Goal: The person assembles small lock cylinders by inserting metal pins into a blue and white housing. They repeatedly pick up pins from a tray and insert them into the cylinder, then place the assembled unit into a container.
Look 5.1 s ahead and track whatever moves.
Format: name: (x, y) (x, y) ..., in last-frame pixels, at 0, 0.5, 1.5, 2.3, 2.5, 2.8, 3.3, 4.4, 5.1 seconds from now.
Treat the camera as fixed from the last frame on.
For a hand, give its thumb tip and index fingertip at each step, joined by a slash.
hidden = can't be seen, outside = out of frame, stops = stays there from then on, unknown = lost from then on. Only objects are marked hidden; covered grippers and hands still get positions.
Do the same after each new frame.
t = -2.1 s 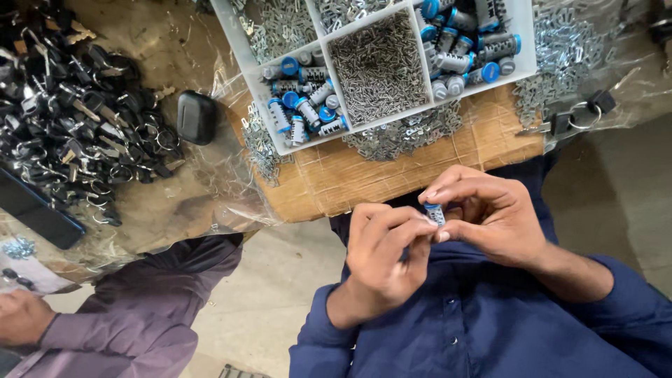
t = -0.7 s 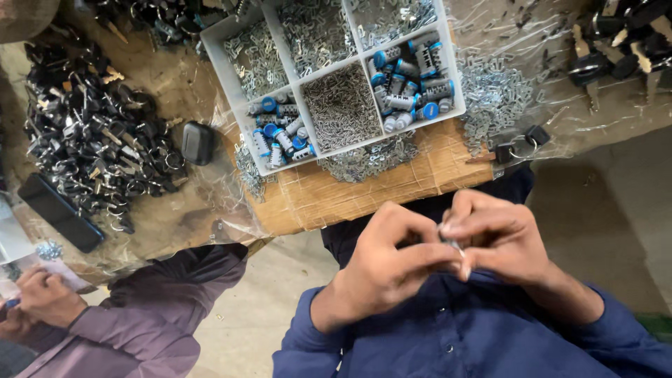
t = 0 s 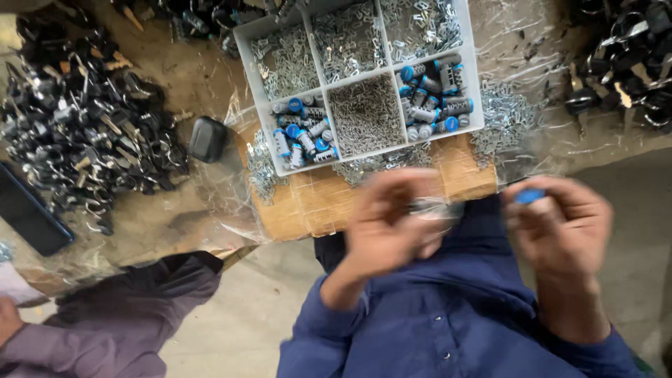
blue and white lock cylinder: (530, 202) (408, 250) hidden hidden hidden hidden hidden hidden hidden
black-headed keys on a ring: (433, 212) (374, 246) hidden hidden hidden hidden hidden hidden hidden
blue and white lock cylinder: hidden hidden hidden (368, 91) (369, 86) (367, 89) (371, 93) (362, 107) (367, 106)
left hand: (442, 215)/(434, 174) (375, 259)/(362, 256) (355, 129)/(347, 123) (344, 101)/(337, 97) (350, 101)/(343, 95) (351, 95)/(338, 90) (351, 105)/(342, 96) (355, 108)/(342, 98) (357, 102)/(348, 102)
right hand: (536, 203)/(534, 192) (418, 246)/(414, 238) (411, 112)/(396, 92) (368, 103)/(364, 68) (371, 99)/(371, 70) (369, 101)/(369, 73) (373, 105)/(374, 76) (374, 115)/(367, 96) (369, 116)/(373, 91)

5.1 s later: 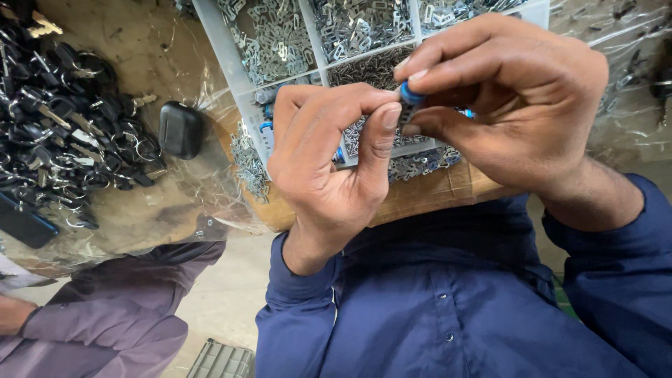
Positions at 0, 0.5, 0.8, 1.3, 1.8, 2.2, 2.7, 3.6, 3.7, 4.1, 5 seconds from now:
blue and white lock cylinder: (408, 103) (404, 102) (423, 65) (410, 87) (412, 95) (401, 104) (403, 87) (409, 86) (411, 84) (409, 95) (408, 106)
left hand: (396, 101)/(383, 103) (399, 112)/(381, 112) (386, 103)/(371, 93) (383, 99)/(375, 88) (386, 108)/(374, 96) (388, 109)/(376, 98) (383, 100)/(374, 97) (377, 98)/(371, 88) (380, 94)/(373, 89) (385, 107)/(366, 110) (396, 109)/(374, 118)
right hand: (409, 115)/(423, 82) (411, 112)/(413, 91) (423, 85)/(437, 37) (407, 101)/(417, 59) (415, 104)/(429, 72) (412, 112)/(420, 92) (413, 101)/(422, 65) (409, 97)/(419, 55) (412, 98)/(422, 58) (413, 105)/(424, 72) (413, 112)/(423, 91)

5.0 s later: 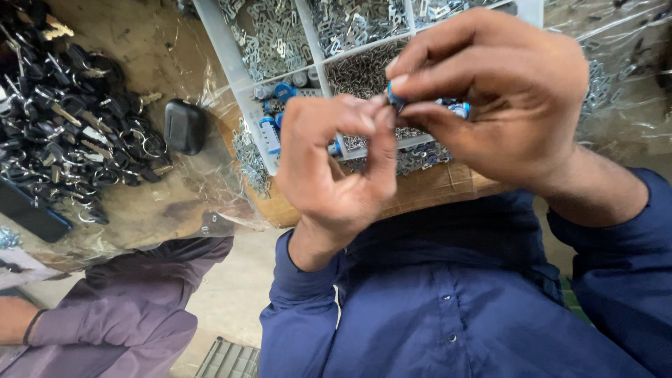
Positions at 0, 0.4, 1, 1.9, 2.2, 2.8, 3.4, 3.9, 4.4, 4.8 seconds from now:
blue and white lock cylinder: (396, 98) (396, 76) (398, 83) (405, 54) (412, 71) (403, 107) (399, 109) (402, 107) (401, 74) (399, 90)
left hand: (382, 101)/(360, 109) (372, 90)/(359, 77) (372, 102)/(357, 100) (369, 109)/(360, 96) (373, 112)/(370, 111) (378, 108)/(357, 111) (373, 113)/(343, 115) (396, 112)/(364, 116) (373, 98)/(364, 97) (374, 107)/(360, 109)
right hand: (402, 103)/(410, 82) (401, 89)/(412, 52) (403, 91)/(411, 53) (409, 80)/(414, 27) (412, 89)/(424, 44) (403, 118)/(421, 90) (396, 116)/(415, 89) (397, 120)/(412, 90) (403, 89)/(413, 44) (401, 99)/(421, 69)

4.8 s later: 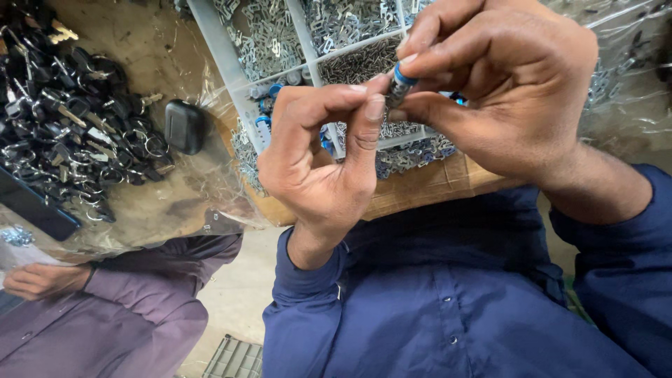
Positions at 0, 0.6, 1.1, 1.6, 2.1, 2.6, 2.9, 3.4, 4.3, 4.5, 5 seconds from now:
blue and white lock cylinder: (399, 86) (401, 66) (399, 85) (399, 80) (393, 113) (605, 156) (629, 259) (610, 243) outside (656, 195) (432, 260)
left hand: (373, 103)/(359, 104) (382, 86)/(367, 84) (385, 94)/(373, 89) (368, 102)/(348, 105) (385, 120)/(357, 112) (428, 164)/(456, 147) outside outside (519, 253)/(546, 242) (463, 244)/(472, 237) (329, 217)/(304, 199)
right hand: (401, 96)/(420, 66) (407, 80)/(410, 40) (408, 92)/(421, 64) (405, 88)/(417, 59) (408, 115)/(404, 96) (594, 192)/(639, 137) (615, 273)/(652, 252) (604, 256)/(633, 237) outside (622, 212)/outside (434, 274)/(431, 252)

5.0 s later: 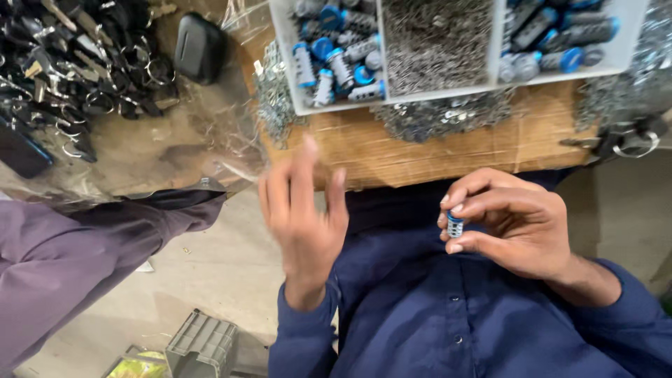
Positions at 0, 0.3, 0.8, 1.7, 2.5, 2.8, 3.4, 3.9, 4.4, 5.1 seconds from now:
blue and white lock cylinder: (455, 224) (450, 224) (473, 219) (578, 225) (534, 216) (519, 218) (552, 219) (545, 221) (560, 221) (469, 207)
left hand: (345, 168)/(321, 142) (343, 182)/(300, 145) (401, 225)/(413, 228) (559, 176)/(597, 140) (489, 184)/(510, 175) (527, 214)/(543, 208) (531, 181)/(549, 141) (529, 173)/(546, 133) (544, 169)/(559, 125) (444, 225)/(476, 213)
right hand: (455, 240)/(456, 214) (445, 237)/(451, 214) (474, 234)/(480, 207) (566, 243)/(589, 205) (526, 231)/(542, 198) (514, 232)/(533, 200) (540, 231)/(562, 203) (537, 235)/(558, 205) (546, 238)/(574, 207) (468, 225)/(474, 193)

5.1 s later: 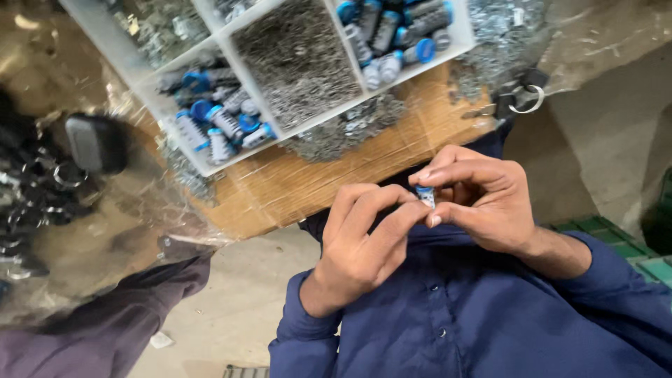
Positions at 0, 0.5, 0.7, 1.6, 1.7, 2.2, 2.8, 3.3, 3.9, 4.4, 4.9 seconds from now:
blue and white lock cylinder: (425, 196) (388, 240) (386, 236) (433, 198) (434, 199) (438, 207) (506, 203) (447, 199) (386, 231) (388, 211) (505, 193)
left hand: (401, 222)/(420, 206) (353, 231)/(326, 212) (297, 183)/(235, 158) (391, 197)/(389, 197) (424, 208)/(428, 202) (417, 230)/(439, 215) (473, 148)/(478, 124) (434, 207)/(444, 202) (298, 209)/(249, 197) (380, 224)/(367, 225) (463, 201)/(473, 186)
right hand: (430, 214)/(425, 181) (399, 252)/(378, 229) (397, 248)/(379, 225) (440, 217)/(436, 181) (441, 214)/(437, 184) (444, 217)/(437, 193) (501, 216)/(511, 182) (451, 210)/(449, 180) (397, 242)/(381, 217) (399, 226)/(386, 196) (508, 217)/(512, 179)

